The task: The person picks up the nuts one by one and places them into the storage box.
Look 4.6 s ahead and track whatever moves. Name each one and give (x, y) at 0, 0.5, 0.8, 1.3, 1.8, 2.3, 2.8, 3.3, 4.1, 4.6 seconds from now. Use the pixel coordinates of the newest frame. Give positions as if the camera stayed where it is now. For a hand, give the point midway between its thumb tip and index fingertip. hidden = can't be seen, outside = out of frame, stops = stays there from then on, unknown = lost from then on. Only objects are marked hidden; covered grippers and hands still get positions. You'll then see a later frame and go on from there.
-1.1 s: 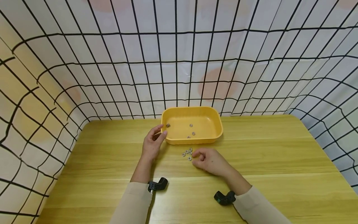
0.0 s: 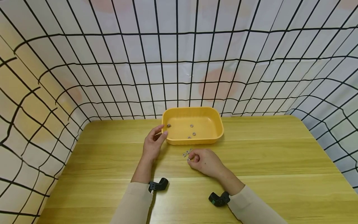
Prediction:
small silver hex nut: (189, 160) (189, 158) (190, 156) (195, 148) (197, 138) (195, 131) (191, 126) (190, 125) hidden hidden
right hand: (191, 161) (191, 161) (193, 159) (198, 150) (199, 141) (198, 133) (194, 128) (192, 127) (192, 125) (193, 123)

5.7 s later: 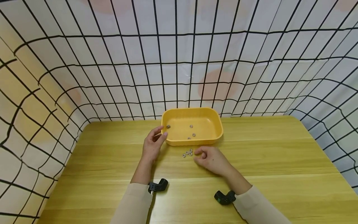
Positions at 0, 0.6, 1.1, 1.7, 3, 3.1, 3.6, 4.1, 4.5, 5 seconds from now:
small silver hex nut: (191, 154) (191, 154) (190, 154) (190, 154) (197, 133) (198, 131) (193, 126) (189, 125) (190, 126) (194, 133)
right hand: (196, 157) (192, 156) (192, 157) (192, 157) (200, 134) (200, 132) (195, 127) (192, 126) stops

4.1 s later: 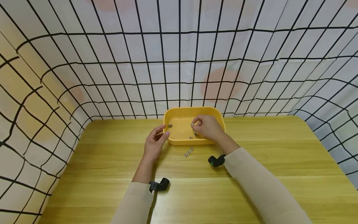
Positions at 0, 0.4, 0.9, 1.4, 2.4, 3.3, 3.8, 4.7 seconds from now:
small silver hex nut: (192, 124) (192, 125) (197, 133) stops
right hand: (194, 125) (195, 125) (195, 123) (195, 121) (197, 146) (195, 151) (193, 153) (193, 155)

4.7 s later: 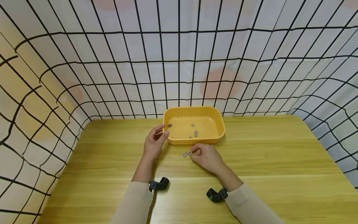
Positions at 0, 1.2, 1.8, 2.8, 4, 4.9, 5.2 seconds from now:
small silver hex nut: (190, 152) (194, 140) (195, 128) (190, 122) hidden hidden hidden
right hand: (193, 154) (197, 143) (197, 130) (192, 122) (193, 119) (193, 131) (195, 142)

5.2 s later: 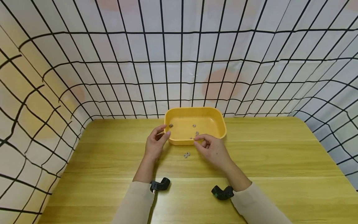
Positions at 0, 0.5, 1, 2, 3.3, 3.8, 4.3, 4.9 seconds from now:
small silver hex nut: (189, 154) (189, 154) (189, 154) (189, 154) (197, 138) (196, 126) (191, 121) (190, 123)
right hand: (196, 143) (195, 154) (191, 155) (190, 156) (199, 139) (198, 128) (194, 123) (193, 124)

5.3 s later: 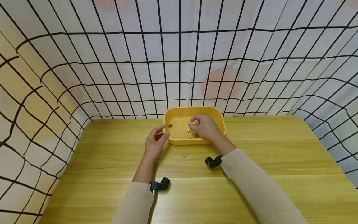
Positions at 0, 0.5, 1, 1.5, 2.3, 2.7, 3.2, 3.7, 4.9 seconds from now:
small silver hex nut: (184, 156) (184, 156) (184, 156) (184, 156) (184, 156) (184, 156) (184, 157) (184, 156) (200, 135)
right hand: (192, 124) (192, 122) (192, 121) (192, 137) (188, 156) (186, 157) (186, 158) (187, 158) (202, 136)

